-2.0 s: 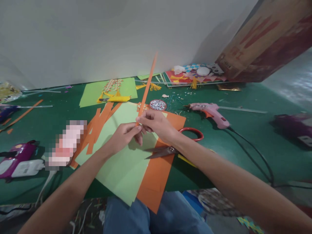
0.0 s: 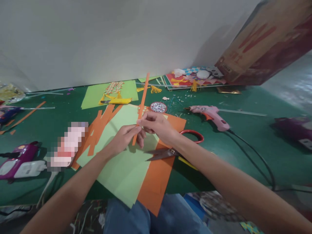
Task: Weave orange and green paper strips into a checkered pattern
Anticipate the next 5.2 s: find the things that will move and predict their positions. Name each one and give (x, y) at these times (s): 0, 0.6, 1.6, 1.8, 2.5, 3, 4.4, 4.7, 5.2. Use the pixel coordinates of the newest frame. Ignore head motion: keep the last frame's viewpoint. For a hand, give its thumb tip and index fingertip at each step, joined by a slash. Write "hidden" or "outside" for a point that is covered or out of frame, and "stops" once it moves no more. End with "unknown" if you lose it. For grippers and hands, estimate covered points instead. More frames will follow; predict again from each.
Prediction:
narrow orange paper strip: (142, 109) (144, 109) (140, 124) (140, 126) (136, 134) (134, 139) (127, 153) (125, 151) (125, 150)
right hand: (135, 119)/(144, 125) (135, 120)/(146, 126) (136, 121)/(146, 126) (139, 118)/(151, 122) (136, 123)/(145, 128) (136, 123)/(147, 126) (137, 124)/(148, 126) (140, 118)/(152, 121) (142, 129)/(145, 131)

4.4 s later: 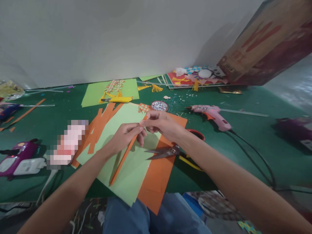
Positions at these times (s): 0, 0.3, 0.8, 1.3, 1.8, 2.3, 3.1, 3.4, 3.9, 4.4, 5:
narrow orange paper strip: (127, 151) (126, 149) (126, 148) (124, 149) (125, 150) (125, 145) (136, 132) (140, 127) (147, 119) (165, 106) (171, 95)
left hand: (144, 126)/(145, 137) (144, 126)/(144, 138) (144, 128)/(144, 139) (144, 129)/(143, 141) (143, 127)/(145, 138) (143, 127)/(142, 132) (144, 126)/(142, 132) (144, 126)/(143, 132) (144, 126)/(144, 131) (143, 125)/(142, 132) (82, 122)/(84, 119)
right hand: (139, 122)/(150, 125) (141, 116)/(153, 119) (143, 128)/(146, 129) (149, 122)/(150, 122) (138, 126)/(145, 127) (138, 123)/(149, 126) (141, 120)/(154, 128) (142, 121)/(149, 126) (144, 119)/(152, 125) (156, 109)/(162, 113) (166, 93)/(177, 100)

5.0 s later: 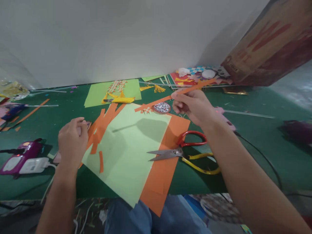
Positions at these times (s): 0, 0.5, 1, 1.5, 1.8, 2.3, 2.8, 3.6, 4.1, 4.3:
narrow orange paper strip: (175, 96) (163, 109) (155, 119) (164, 104) (162, 99) (152, 104) (135, 109) (129, 112) (121, 107) (131, 109)
left hand: (85, 122)/(87, 119) (107, 117)/(112, 116) (151, 131)/(151, 141) (152, 133)/(153, 140) (153, 133)/(154, 139) (147, 131)/(145, 141) (146, 126)/(140, 133) (140, 122)/(137, 129) (131, 116)/(128, 124) (140, 123)/(137, 130)
right hand: (169, 94)/(181, 101) (159, 109)/(169, 114) (150, 123)/(157, 127) (153, 113)/(166, 119) (149, 120)/(157, 125) (147, 126)/(153, 128) (150, 134)/(149, 136) (146, 132)/(150, 132) (147, 130)/(147, 132) (145, 131)/(145, 133)

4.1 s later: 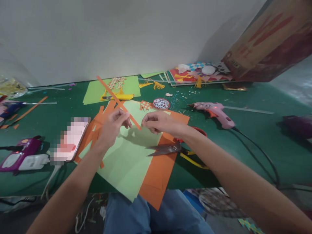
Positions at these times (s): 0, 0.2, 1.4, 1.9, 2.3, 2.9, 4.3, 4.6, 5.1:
narrow orange paper strip: (119, 103) (129, 106) (144, 114) (142, 124) (141, 130) (132, 151) (160, 102) (165, 92) (143, 141)
left hand: (129, 112)/(126, 120) (138, 119)/(135, 126) (143, 127)/(138, 135) (143, 130)/(139, 138) (146, 131)/(143, 141) (145, 130)/(142, 142) (137, 123)/(136, 133) (117, 113)/(120, 116) (108, 115)/(111, 112)
right hand: (145, 126)/(145, 128) (144, 127)/(143, 129) (145, 129)/(146, 128) (145, 129)/(148, 128) (147, 126)/(150, 125) (147, 126)/(149, 126) (185, 77)/(193, 85) (195, 67)/(206, 82) (152, 111)/(156, 117)

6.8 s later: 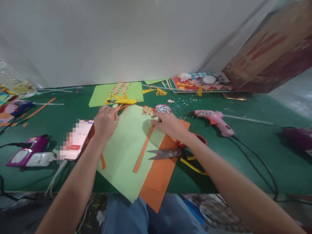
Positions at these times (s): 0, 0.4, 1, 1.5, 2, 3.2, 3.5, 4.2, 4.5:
orange paper strip: hidden (127, 117) (126, 126) (145, 124) (146, 121) stops
wide orange paper strip: (116, 110) (123, 130) (140, 117) stops
left hand: (114, 114)/(119, 112) (126, 112)/(126, 110) (132, 116)/(131, 110) (144, 129)/(143, 124) (145, 127)/(138, 130) (147, 128)/(141, 124) (148, 128)/(146, 129) (147, 128)/(144, 132) (146, 127)/(143, 133)
right hand: (152, 120)/(151, 119) (149, 117)/(147, 121) (143, 121)/(145, 129) (144, 121)/(153, 127) (144, 123)/(151, 127) (145, 117)/(147, 120) (143, 120)/(146, 122) (142, 123)/(144, 126) (146, 119)/(150, 123)

